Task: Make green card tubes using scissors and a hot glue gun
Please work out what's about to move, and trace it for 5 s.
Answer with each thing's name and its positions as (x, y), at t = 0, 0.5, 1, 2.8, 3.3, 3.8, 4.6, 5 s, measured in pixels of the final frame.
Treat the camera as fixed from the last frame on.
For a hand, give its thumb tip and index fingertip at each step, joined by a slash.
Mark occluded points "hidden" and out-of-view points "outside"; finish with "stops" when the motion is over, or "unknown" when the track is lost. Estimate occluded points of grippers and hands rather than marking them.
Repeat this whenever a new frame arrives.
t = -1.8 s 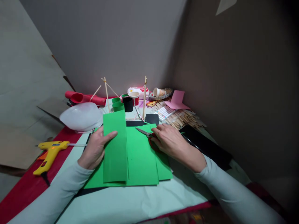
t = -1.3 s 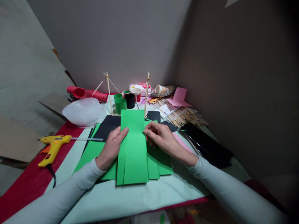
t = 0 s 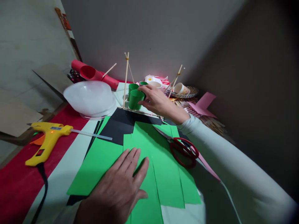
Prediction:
wide green card tube: (136, 100) (141, 111) (144, 143) hidden (138, 140) (146, 140) (147, 141) (166, 122)
left hand: (148, 189)/(146, 160) (138, 183)/(146, 166) (134, 183)/(147, 175) unknown
right hand: (141, 103)/(137, 96) (148, 116)/(155, 118) (150, 155)/(155, 152) (154, 211)/(146, 202) (150, 217)/(141, 196) outside/(141, 191) (141, 154)/(137, 127) (164, 131)/(172, 106)

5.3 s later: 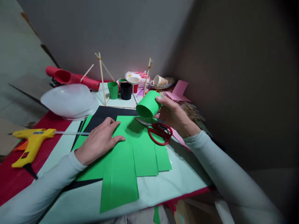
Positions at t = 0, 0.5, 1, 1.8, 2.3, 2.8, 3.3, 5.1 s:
wide green card tube: (149, 105) (145, 106) (118, 105) (113, 110) stops
green card strip: (123, 162) (124, 160) (31, 123) (68, 150) (91, 177) (107, 175) (107, 174) outside
green card strip: (107, 174) (107, 174) (107, 174) (107, 174) (123, 174) (130, 175) (135, 166) (139, 115)
yellow hot glue gun: (33, 142) (33, 142) (33, 142) (33, 142) (33, 142) (33, 142) (33, 142) (26, 140)
left hand: (125, 136)/(121, 124) (113, 121)/(109, 121) (41, 90)/(27, 89) (89, 109)/(84, 116) (112, 134)/(106, 138) (118, 138)/(108, 143) (117, 140)/(116, 138) outside
right hand: (156, 96)/(151, 96) (147, 102)/(149, 92) (112, 109)/(114, 87) (127, 137)/(131, 129) (129, 148)/(129, 138) (125, 136)/(125, 131) (139, 133)/(139, 132) (6, 156)/(32, 141)

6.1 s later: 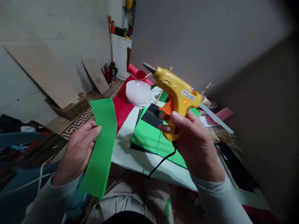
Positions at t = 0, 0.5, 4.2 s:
green card strip: (103, 146) (144, 148) (147, 151)
yellow hot glue gun: (177, 96) (196, 134) (178, 137)
left hand: (109, 129)/(104, 128) (154, 133)/(148, 134) (152, 136)/(148, 137)
right hand: (170, 112)/(170, 111) (188, 140)/(185, 142) (182, 160)/(171, 148)

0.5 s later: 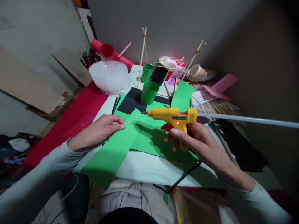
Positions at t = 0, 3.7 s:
yellow hot glue gun: (175, 121) (161, 125)
right hand: (169, 129)/(168, 131) (170, 151)/(155, 140)

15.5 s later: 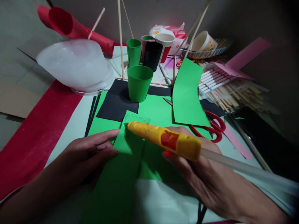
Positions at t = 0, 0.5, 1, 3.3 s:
wide green card tube: (139, 83) (139, 83) (139, 83) (159, 113)
green card strip: (120, 168) hidden hidden (108, 178)
yellow hot glue gun: (166, 138) (201, 110) (202, 133) (180, 152)
right hand: (168, 153)/(159, 153) (206, 105)/(183, 125) (209, 117)/(188, 148) (190, 132)/(183, 134)

